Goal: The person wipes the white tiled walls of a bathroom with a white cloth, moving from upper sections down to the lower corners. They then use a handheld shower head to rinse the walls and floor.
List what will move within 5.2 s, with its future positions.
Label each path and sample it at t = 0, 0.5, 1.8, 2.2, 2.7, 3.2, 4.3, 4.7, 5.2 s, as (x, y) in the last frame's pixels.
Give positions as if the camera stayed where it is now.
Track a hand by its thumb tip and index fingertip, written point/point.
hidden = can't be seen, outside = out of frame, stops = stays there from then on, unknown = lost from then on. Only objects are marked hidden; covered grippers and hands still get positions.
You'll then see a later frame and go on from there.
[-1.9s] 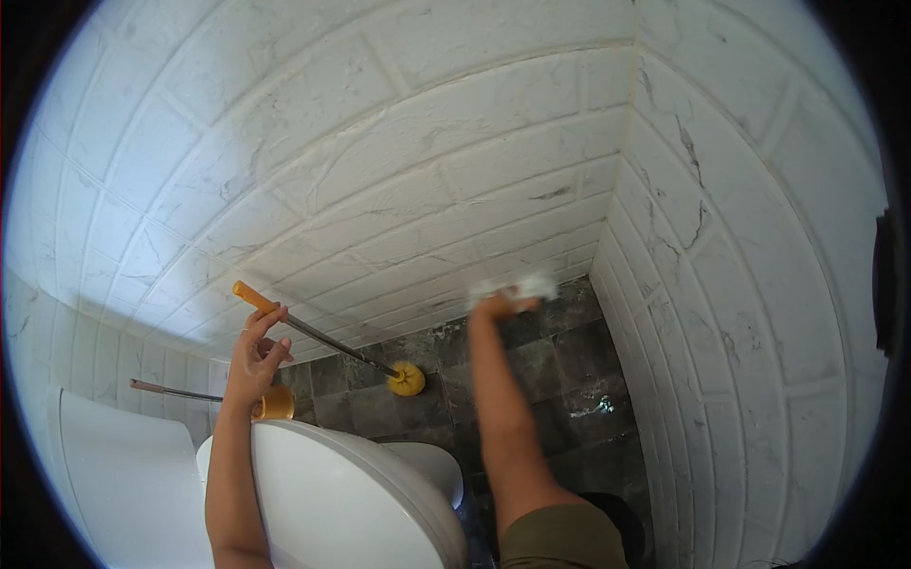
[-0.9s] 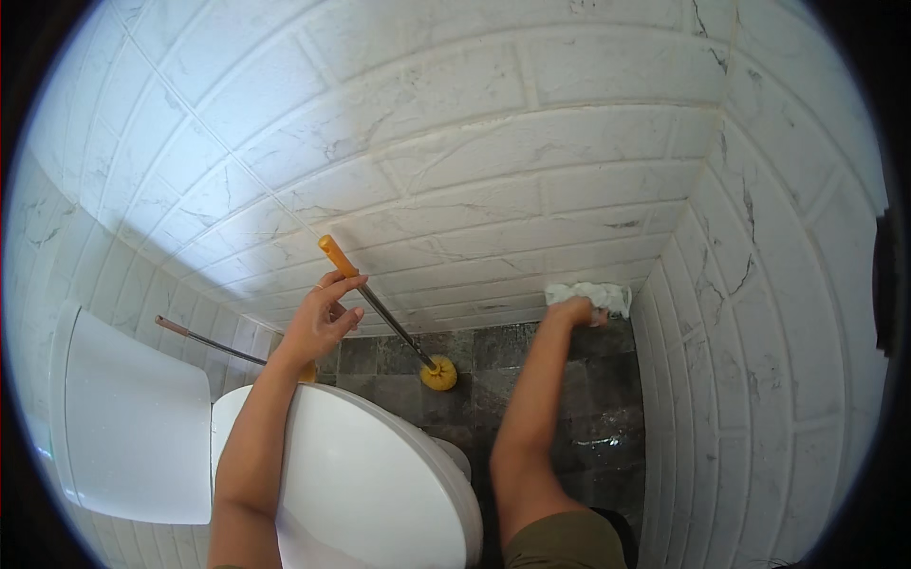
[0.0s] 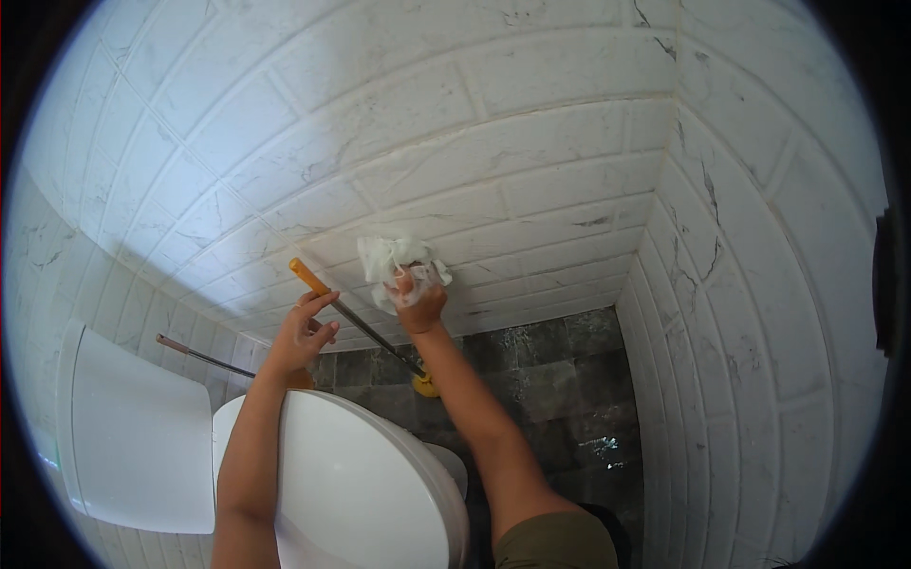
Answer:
white soapy cloth: (400, 266) (519, 244) (443, 325) (384, 252) (416, 281) (372, 250) (221, 61) outside (444, 72)
left hand: (337, 325)/(339, 294) (348, 325)/(351, 291) (340, 330)/(344, 300) (342, 329)/(345, 300) (346, 325)/(347, 296) (367, 322)/(357, 294) (383, 314)/(375, 277) (379, 311)/(372, 273) (367, 309)/(371, 285)
right hand: (409, 266)/(430, 257) (509, 246)/(544, 245) (437, 334)/(419, 328) (390, 265)/(366, 257) (427, 284)/(405, 276) (385, 260)/(354, 259) (255, 67)/(209, 62) outside (435, 80)/(414, 59)

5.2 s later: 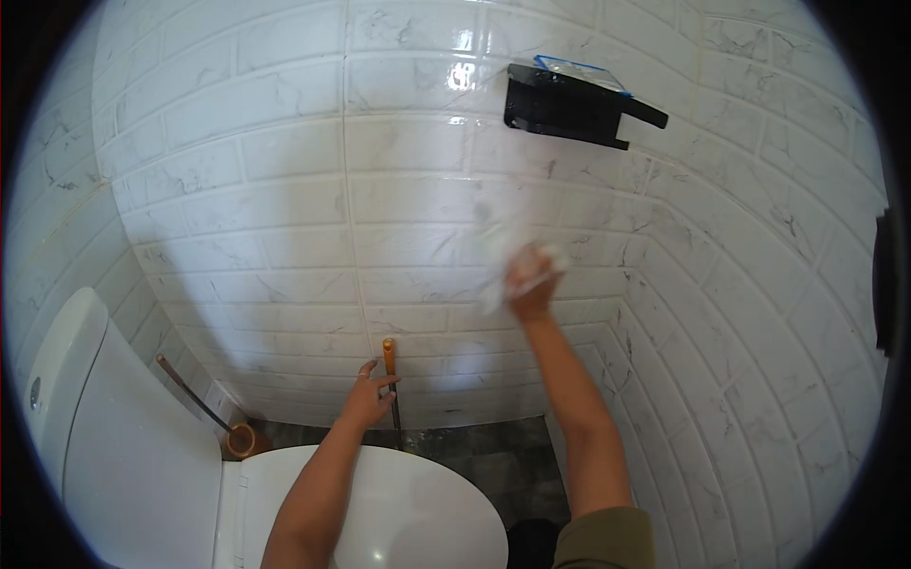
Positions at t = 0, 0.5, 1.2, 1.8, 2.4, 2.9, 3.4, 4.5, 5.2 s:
white soapy cloth: (520, 267) (482, 349) (548, 318) (501, 358) (429, 386) (416, 389) (443, 407) (594, 190) (626, 194)
left hand: (392, 394)/(397, 377) (388, 396)/(391, 380) (388, 397)/(388, 380) (378, 373)/(382, 362) (414, 382)/(428, 377) (385, 370)/(397, 375) (437, 400)/(426, 380) (415, 384)/(425, 397) (423, 394)/(426, 408)
right hand: (509, 266)/(510, 255) (485, 345)/(472, 340) (544, 320)/(572, 313) (497, 365)/(521, 349) (424, 412)/(438, 385) (457, 389)/(466, 375) (428, 415)/(428, 398) (576, 198)/(590, 170) (592, 195)/(605, 173)

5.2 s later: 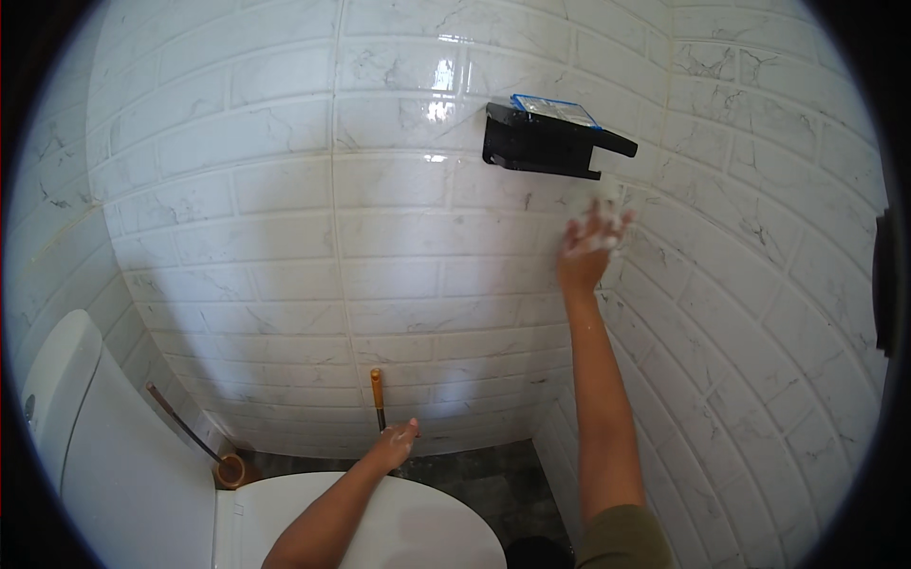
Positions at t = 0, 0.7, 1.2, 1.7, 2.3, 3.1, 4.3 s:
white soapy cloth: (601, 220) (586, 224) (531, 421) (531, 381) (464, 364) (482, 302) outside
left hand: (412, 421)/(415, 435) (399, 436)/(396, 452) (409, 442)/(393, 450) (396, 448)/(377, 459) (404, 449)/(382, 455) (419, 447)/(399, 448) (333, 244)/(334, 225)
right hand: (568, 223)/(580, 201) (557, 235)/(579, 208) (519, 412)/(533, 412) (514, 378)/(530, 378) (450, 374)/(464, 362) (469, 319)/(474, 299) outside

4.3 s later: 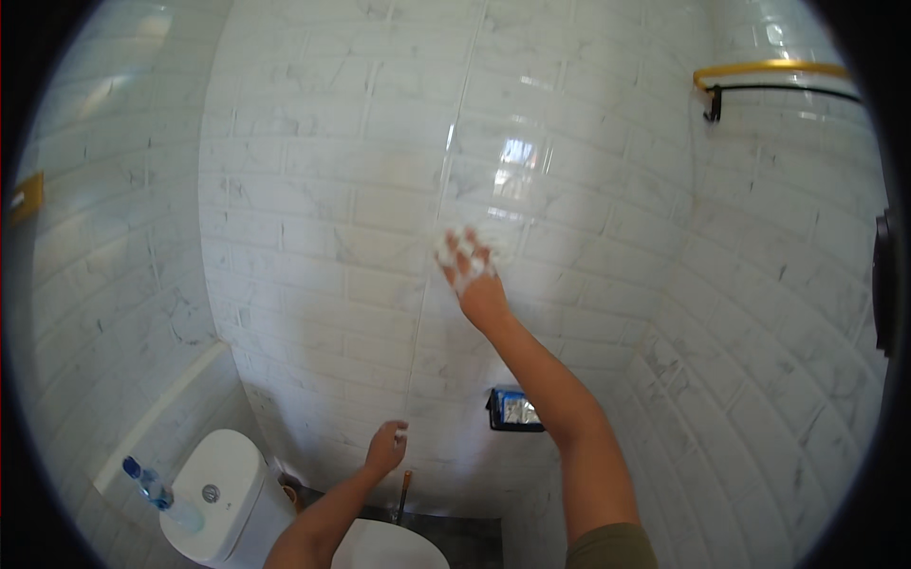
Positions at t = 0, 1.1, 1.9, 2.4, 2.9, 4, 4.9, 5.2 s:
white soapy cloth: (468, 256) (497, 96) (547, 228) (645, 274) (582, 314) (568, 91) (491, 308) (604, 223)
left hand: (401, 437)/(402, 426) (443, 172)/(460, 150) (437, 170)/(460, 147) (430, 164)/(453, 140) (433, 171)/(456, 148) (313, 448)/(320, 444) (351, 433)/(356, 428) (358, 415)/(363, 411)
right hand: (456, 268)/(443, 243) (480, 104)/(474, 75) (531, 234)/(528, 206) (621, 272)/(637, 252) (557, 318)/(578, 293) (553, 97)/(558, 82) (485, 313)/(487, 290) (582, 238)/(586, 211)

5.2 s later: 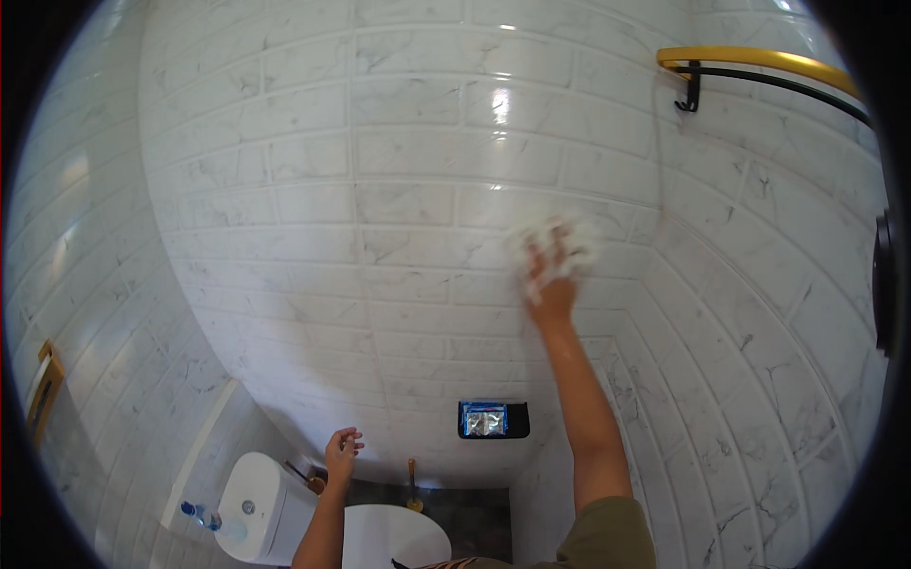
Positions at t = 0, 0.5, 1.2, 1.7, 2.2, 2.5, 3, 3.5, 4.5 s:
white soapy cloth: (551, 249) (513, 327) (570, 350) (557, 269) (495, 318) (551, 281) (566, 377) (531, 382) (419, 367)
left hand: (349, 437)/(353, 432) (407, 398)/(403, 383) (429, 374)/(398, 324) (429, 378)/(397, 329) (423, 377)/(391, 330) (421, 378)/(388, 331) (423, 379)/(391, 334) (391, 415)/(346, 387) (392, 504)/(365, 494)
right hand: (528, 266)/(528, 240) (488, 339)/(492, 316) (544, 349)/(564, 333) (532, 281)/(546, 252) (479, 330)/(494, 303) (519, 285)/(547, 265) (534, 373)/(557, 365) (513, 398)/(503, 384) (405, 383)/(394, 369)

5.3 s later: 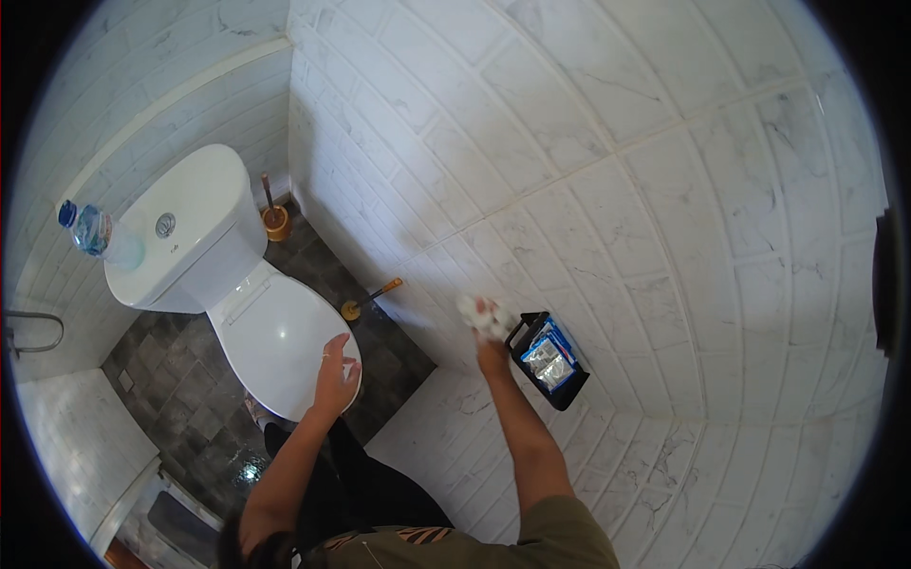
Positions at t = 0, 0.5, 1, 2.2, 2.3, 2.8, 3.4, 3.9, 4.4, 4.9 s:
white soapy cloth: (485, 314) (570, 396) (693, 406) (776, 154) (647, 130) (741, 234) (125, 148) hidden hidden hidden
left hand: (356, 366)/(347, 335) (380, 352)/(379, 323) (414, 349)/(418, 324) (362, 301)/(369, 278) (358, 301)/(366, 277) (264, 290)/(265, 264) (160, 304)/(158, 279) (73, 334)/(66, 316) unknown
right hand: (479, 332)/(483, 310) (546, 389)/(557, 373) (666, 380)/(693, 394) (768, 154)/(810, 144) (657, 128)/(696, 97) (714, 231)/(764, 200) unknown

